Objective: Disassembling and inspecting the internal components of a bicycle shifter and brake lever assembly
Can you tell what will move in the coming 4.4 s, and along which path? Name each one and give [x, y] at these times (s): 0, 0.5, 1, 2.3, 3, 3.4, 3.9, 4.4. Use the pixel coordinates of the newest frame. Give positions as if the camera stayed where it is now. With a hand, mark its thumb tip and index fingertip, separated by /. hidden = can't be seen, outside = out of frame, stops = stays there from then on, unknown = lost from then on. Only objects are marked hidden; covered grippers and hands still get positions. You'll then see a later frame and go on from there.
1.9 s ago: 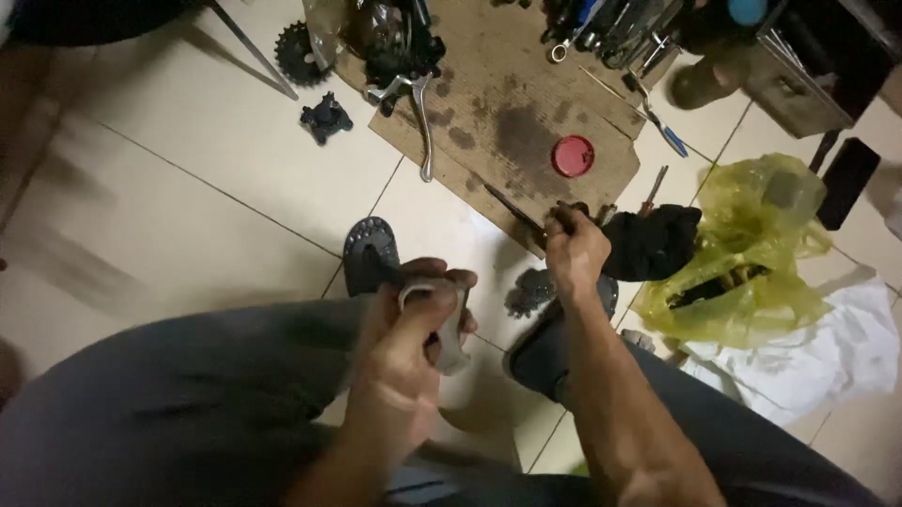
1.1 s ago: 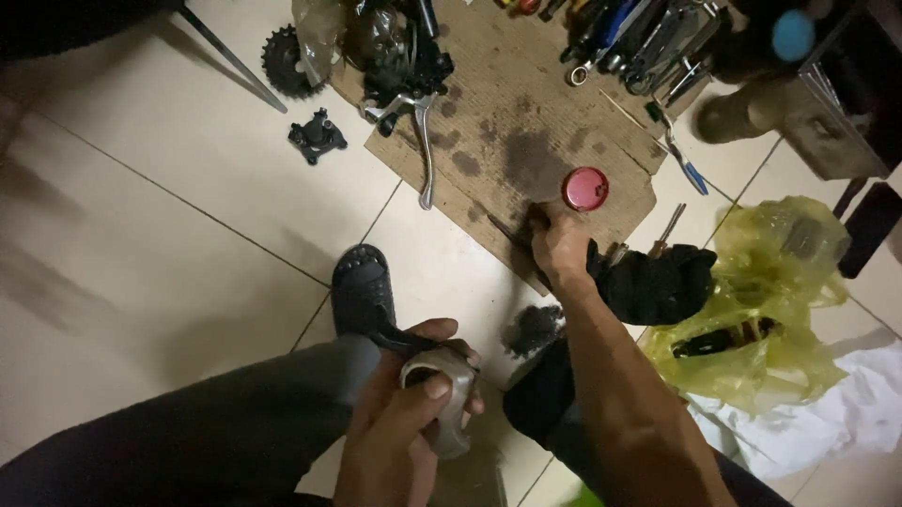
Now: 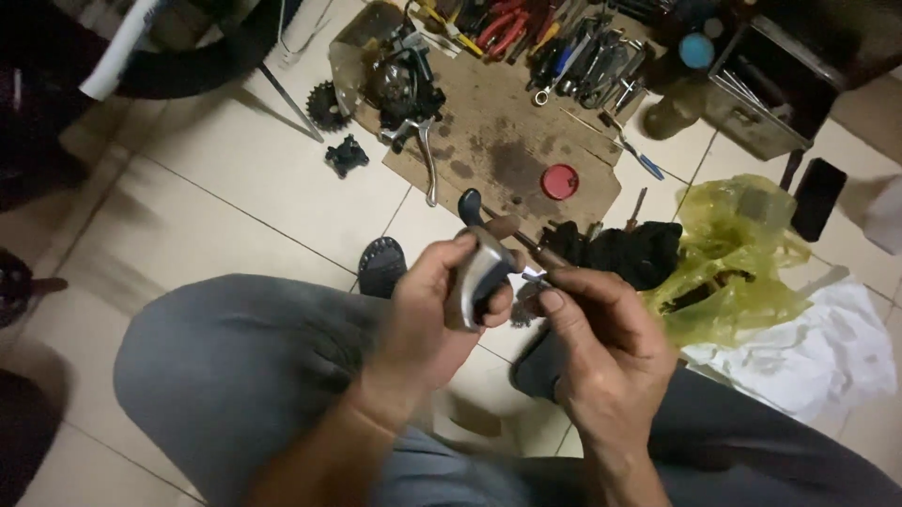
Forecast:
silver and black shifter lever assembly: [479, 275] [480, 274] [480, 267] [517, 292] [515, 294] stops
small dark bolt: [536, 280] [551, 293] [538, 302] [553, 312] [550, 306] hidden hidden hidden
left hand: [467, 238]/[525, 226] [464, 228]/[516, 240] [472, 225]/[526, 242] [518, 264]/[559, 257] [526, 292]/[551, 256] [527, 293]/[543, 262] [544, 293]/[533, 289] [535, 293]/[537, 273]
right hand: [549, 298]/[557, 280] [564, 310]/[574, 290] [552, 317]/[557, 301] [585, 323]/[567, 309] [574, 314]/[567, 326] [573, 305]/[579, 352] [569, 299]/[579, 349] [561, 311]/[556, 323]

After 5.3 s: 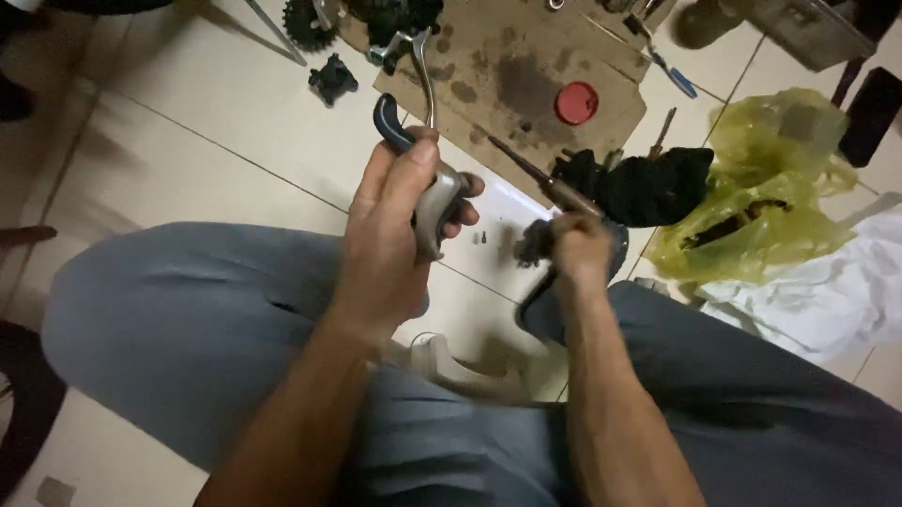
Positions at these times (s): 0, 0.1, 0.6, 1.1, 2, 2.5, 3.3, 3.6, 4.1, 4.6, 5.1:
silver and black shifter lever assembly: [435, 194] [434, 195] [384, 203] [375, 185] [442, 217] [435, 229] [440, 218] [449, 222] [452, 230] [488, 230] [507, 230]
small dark bolt: hidden hidden hidden hidden [478, 250] [468, 262] hidden hidden hidden [534, 272] [557, 291]
left hand: [424, 148]/[444, 145] [432, 158]/[441, 148] [349, 149]/[398, 160] [383, 155]/[404, 164] [465, 183]/[476, 178] [481, 197]/[469, 207] [508, 207]/[486, 223] [506, 212]/[488, 227] [519, 232]/[497, 241] [501, 237]/[528, 218] [543, 245]/[540, 236]
right hand: [562, 231]/[552, 214] [519, 243]/[515, 244] [480, 207]/[496, 194] [491, 170]/[487, 170] [496, 256]/[495, 244] [471, 256]/[462, 251] [488, 248]/[507, 262] [500, 242]/[520, 270] [517, 248]/[512, 278] [540, 279]/[533, 274] [576, 292]/[563, 289]

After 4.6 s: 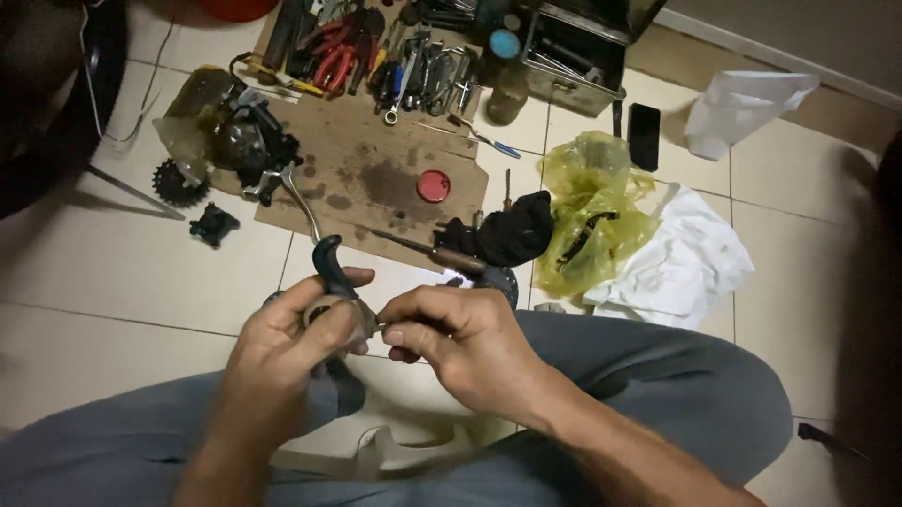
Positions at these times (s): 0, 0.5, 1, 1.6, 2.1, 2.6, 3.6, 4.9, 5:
silver and black shifter lever assembly: [340, 307] [354, 302] [349, 304] [362, 305] [355, 317] [351, 319] stops
small dark bolt: [381, 327] [393, 334] [396, 328] [399, 321] [402, 329] hidden hidden hidden hidden
left hand: [347, 309]/[374, 288] [384, 304]/[386, 298] [379, 311]/[382, 302] [387, 313]/[400, 310] [387, 319]/[392, 316] [390, 307]/[385, 330] [391, 310]/[387, 324] [395, 309]/[383, 341] [392, 308]/[389, 328]
right hand: [386, 331]/[381, 328] [408, 330]/[397, 331] [400, 336]/[391, 333] [403, 328]/[403, 320] [409, 330]/[398, 326] [409, 334]/[398, 325] [402, 341]/[413, 347] [399, 347]/[406, 348] [397, 347]/[404, 348]

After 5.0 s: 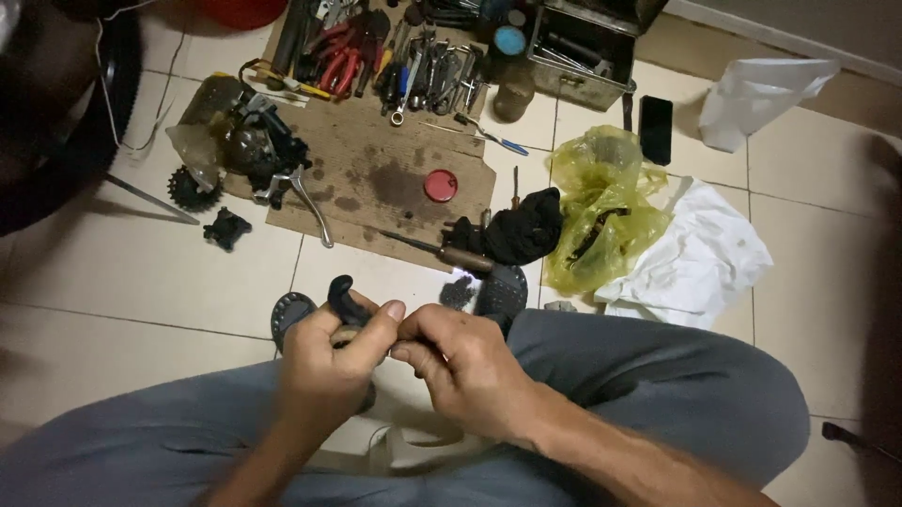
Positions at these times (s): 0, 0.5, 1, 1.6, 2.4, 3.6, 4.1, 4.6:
small dark bolt: hidden hidden [392, 324] [369, 335] hidden hidden [394, 326] [417, 304]
left hand: [393, 308]/[391, 328] [381, 298]/[377, 322] [343, 261]/[374, 304] [365, 278]/[373, 313] [382, 290]/[356, 327] [373, 299]/[374, 331] [369, 283]/[378, 327] [391, 358]/[368, 305]
right hand: [397, 347]/[405, 348] [394, 337]/[409, 360] [401, 330]/[387, 304] [378, 341]/[371, 323] [381, 356]/[362, 343] [387, 334]/[403, 362] [408, 323]/[404, 346] [430, 315]/[429, 291]

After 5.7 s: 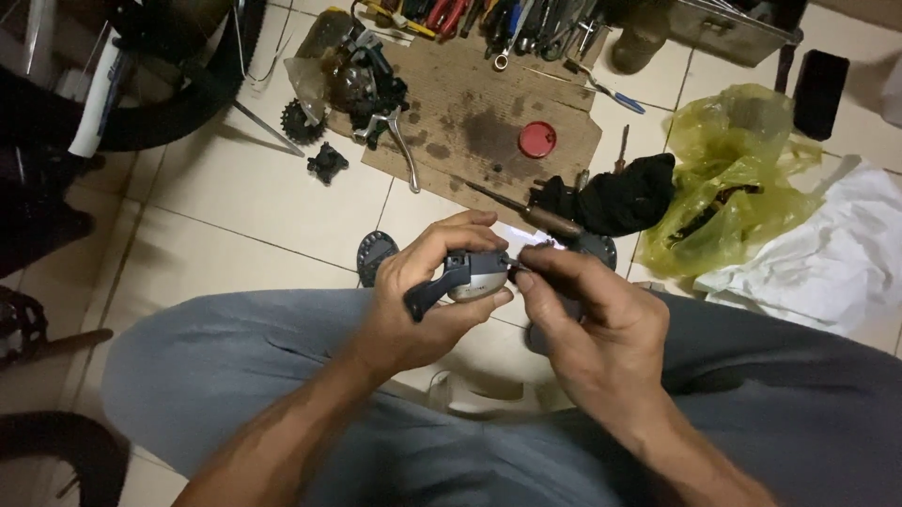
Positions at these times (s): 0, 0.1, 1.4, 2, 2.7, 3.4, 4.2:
silver and black shifter lever assembly: [472, 275] [473, 275] [478, 290] [476, 291] [479, 300] [486, 295] [483, 302]
left hand: [504, 297]/[495, 248] [505, 296]/[497, 249] [494, 282]/[493, 256] [471, 302]/[487, 266] [478, 308]/[496, 270] [463, 313]/[494, 268] [471, 325]/[494, 275]
right hand: [526, 282]/[528, 260] [527, 282]/[528, 260] [522, 280]/[520, 269] [523, 278]/[526, 288] [528, 266]/[542, 311] [528, 252]/[558, 305] [526, 278]/[544, 307]

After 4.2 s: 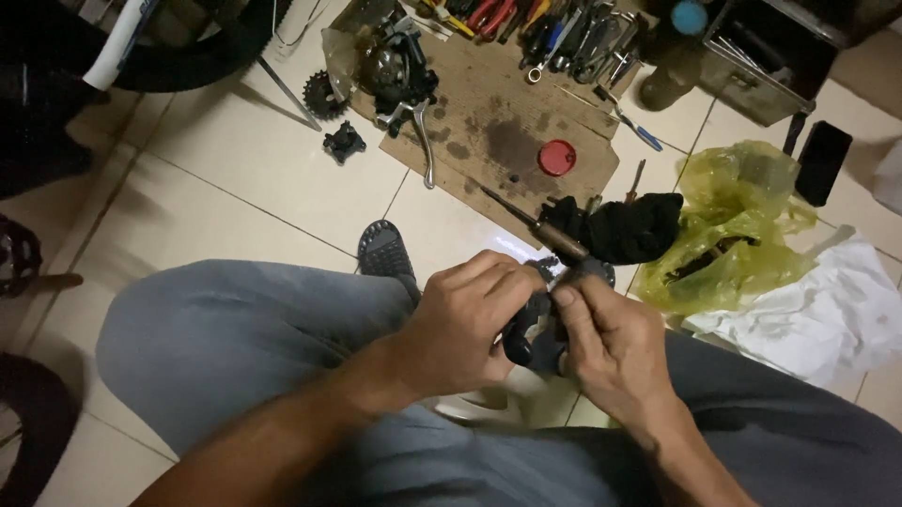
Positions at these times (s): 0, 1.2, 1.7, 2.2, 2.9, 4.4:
silver and black shifter lever assembly: [524, 313] [533, 335] [529, 317] [522, 312] [528, 341] [506, 340]
left hand: [507, 334]/[541, 288] [537, 318]/[553, 288] [532, 341]/[536, 303] [536, 348]/[536, 312] [534, 307]/[550, 298] [536, 323]/[554, 328]
right hand: [562, 295]/[573, 326] [557, 279]/[574, 321] [562, 295]/[567, 338] [557, 302]/[576, 339] [559, 291]/[570, 335] [589, 405]/[553, 336]

